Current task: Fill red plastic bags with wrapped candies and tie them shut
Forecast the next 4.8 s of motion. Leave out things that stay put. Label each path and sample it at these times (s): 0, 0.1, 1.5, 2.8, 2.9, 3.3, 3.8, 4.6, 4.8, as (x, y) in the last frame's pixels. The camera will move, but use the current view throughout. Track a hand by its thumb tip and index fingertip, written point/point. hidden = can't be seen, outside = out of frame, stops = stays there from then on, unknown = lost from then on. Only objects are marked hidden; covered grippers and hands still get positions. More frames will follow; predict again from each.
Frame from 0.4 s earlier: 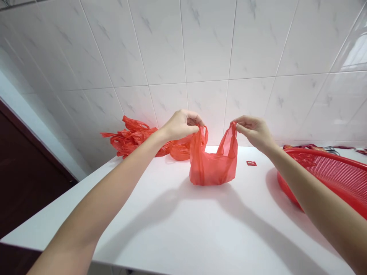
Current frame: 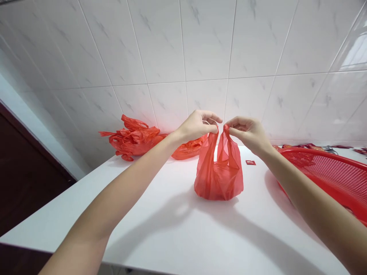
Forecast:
filled red plastic bag: (218, 174) (219, 173) (213, 167) (216, 164) (216, 164) (216, 165) (218, 166) stops
left hand: (217, 131)/(222, 124) (224, 131)/(226, 123) (222, 132)/(222, 132) (218, 124)/(218, 130) (221, 125)/(218, 127) (226, 130)/(224, 124) (231, 129)/(230, 124) stops
right hand: (222, 128)/(225, 130) (221, 128)/(226, 130) (218, 138)/(219, 140) (232, 129)/(232, 138) (230, 130)/(230, 138) (228, 132)/(228, 133) (235, 127)/(236, 131) (235, 129)/(237, 136) (237, 128)/(239, 134)

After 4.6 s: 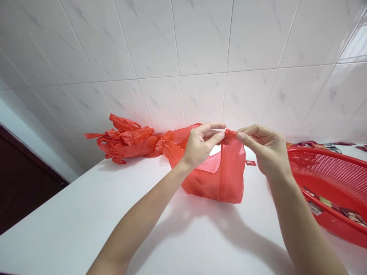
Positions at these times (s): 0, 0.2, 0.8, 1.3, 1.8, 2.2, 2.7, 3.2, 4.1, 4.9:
filled red plastic bag: (217, 178) (217, 178) (217, 176) (216, 172) (215, 171) (216, 169) (215, 173) (213, 173) (218, 178) (218, 173)
left hand: (230, 132)/(227, 129) (233, 132)/(228, 126) (233, 133)/(231, 131) (231, 135)/(227, 125) (223, 143)/(226, 142) (220, 153)/(223, 148) (203, 144)/(205, 137) (181, 144)/(177, 147) (217, 141)/(208, 148) (199, 151)/(190, 155)
right hand: (236, 133)/(239, 140) (238, 132)/(240, 139) (242, 130)/(246, 136) (232, 137)/(227, 138) (234, 135)/(233, 137) (227, 146)/(229, 149) (227, 146)/(231, 147) (231, 138)/(230, 139) (207, 156)/(209, 150) (216, 147)/(232, 152)

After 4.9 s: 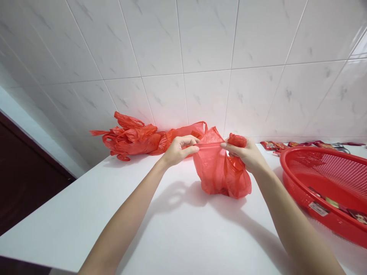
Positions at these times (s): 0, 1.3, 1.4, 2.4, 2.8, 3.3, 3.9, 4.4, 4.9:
filled red plastic bag: (221, 170) (217, 176) (217, 175) (217, 173) (217, 175) (213, 175) (213, 175) (220, 173) (219, 175)
left hand: (202, 148)/(193, 153) (188, 144)/(190, 137) (189, 145)/(188, 140) (204, 148)/(201, 150) (211, 135)/(209, 137) (200, 139)/(196, 129) (207, 137)/(204, 138) (230, 132)/(224, 133) (222, 134)/(212, 140)
right hand: (219, 144)/(235, 150) (223, 139)/(229, 146) (224, 138)/(230, 146) (217, 141)/(218, 147) (219, 138)/(218, 140) (234, 125)/(231, 137) (224, 134)/(231, 146) (222, 149)/(223, 151) (216, 148)/(225, 157)

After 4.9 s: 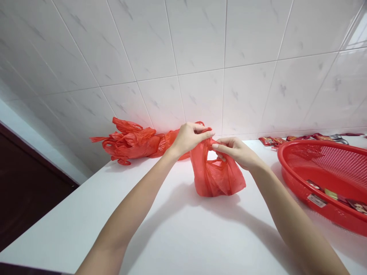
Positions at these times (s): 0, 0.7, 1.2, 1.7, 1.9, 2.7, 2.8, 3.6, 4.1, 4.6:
filled red plastic bag: (216, 173) (215, 176) (210, 174) (207, 174) (208, 173) (208, 170) (208, 167) (222, 180) (211, 189) (207, 179)
left hand: (217, 133)/(209, 140) (213, 142)/(198, 156) (208, 140)/(210, 152) (208, 139)/(207, 148) (207, 139)/(206, 148) (189, 149)/(184, 146) (188, 145)/(183, 142) (221, 145)/(215, 134) (204, 134)/(195, 126) (206, 155)/(199, 140)
right hand: (212, 147)/(222, 155) (209, 155)/(216, 160) (214, 150)/(216, 148) (204, 156)/(209, 156) (209, 153)/(213, 158) (226, 166)/(241, 166) (224, 158)/(237, 164) (207, 162)/(206, 149) (198, 181)/(196, 176) (197, 164)/(201, 169)

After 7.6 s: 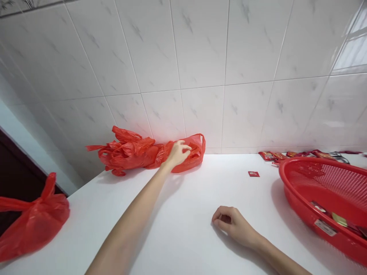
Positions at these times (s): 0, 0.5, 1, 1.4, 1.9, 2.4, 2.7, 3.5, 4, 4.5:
empty red plastic bag: (193, 154) (196, 149) (193, 150) (193, 143) (215, 162) (217, 196) (217, 199) (220, 214) (213, 206) (220, 207)
left hand: (186, 152)/(189, 151) (194, 155)/(195, 156) (195, 156)/(193, 156) (183, 138)/(184, 134) (190, 161)/(190, 151) (203, 196)/(201, 184) (203, 200)/(201, 186) (228, 235)/(219, 193) (190, 193)/(189, 187) (189, 190)/(190, 187)
right hand: (217, 223)/(213, 227) (216, 220)/(214, 225) (217, 219)/(214, 224) (218, 220)/(214, 223) (218, 208)/(215, 206) (227, 209)/(223, 203) (228, 208)/(223, 201) (220, 228)/(225, 226) (241, 201)/(244, 198) (271, 190)/(260, 172)

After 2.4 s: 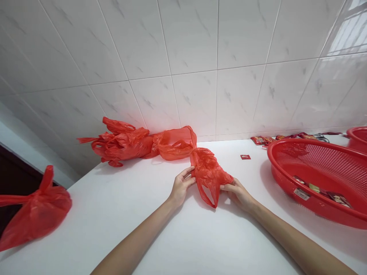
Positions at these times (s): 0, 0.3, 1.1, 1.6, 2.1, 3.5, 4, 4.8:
empty red plastic bag: (209, 173) (209, 175) (211, 188) (205, 182) (212, 182) (202, 175) (201, 179) (205, 181)
left hand: (197, 178)/(196, 167) (198, 181)/(196, 169) (220, 206)/(212, 174) (185, 176)/(184, 171) (185, 174)/(186, 171) (174, 169)/(180, 170) (195, 181)/(196, 191) (192, 188)/(204, 187)
right hand: (219, 186)/(216, 182) (220, 185)/(216, 180) (213, 202)/(217, 199) (232, 179)/(234, 176) (256, 166)/(248, 152) (234, 178)/(229, 179) (227, 181)/(217, 176) (219, 183)/(217, 180)

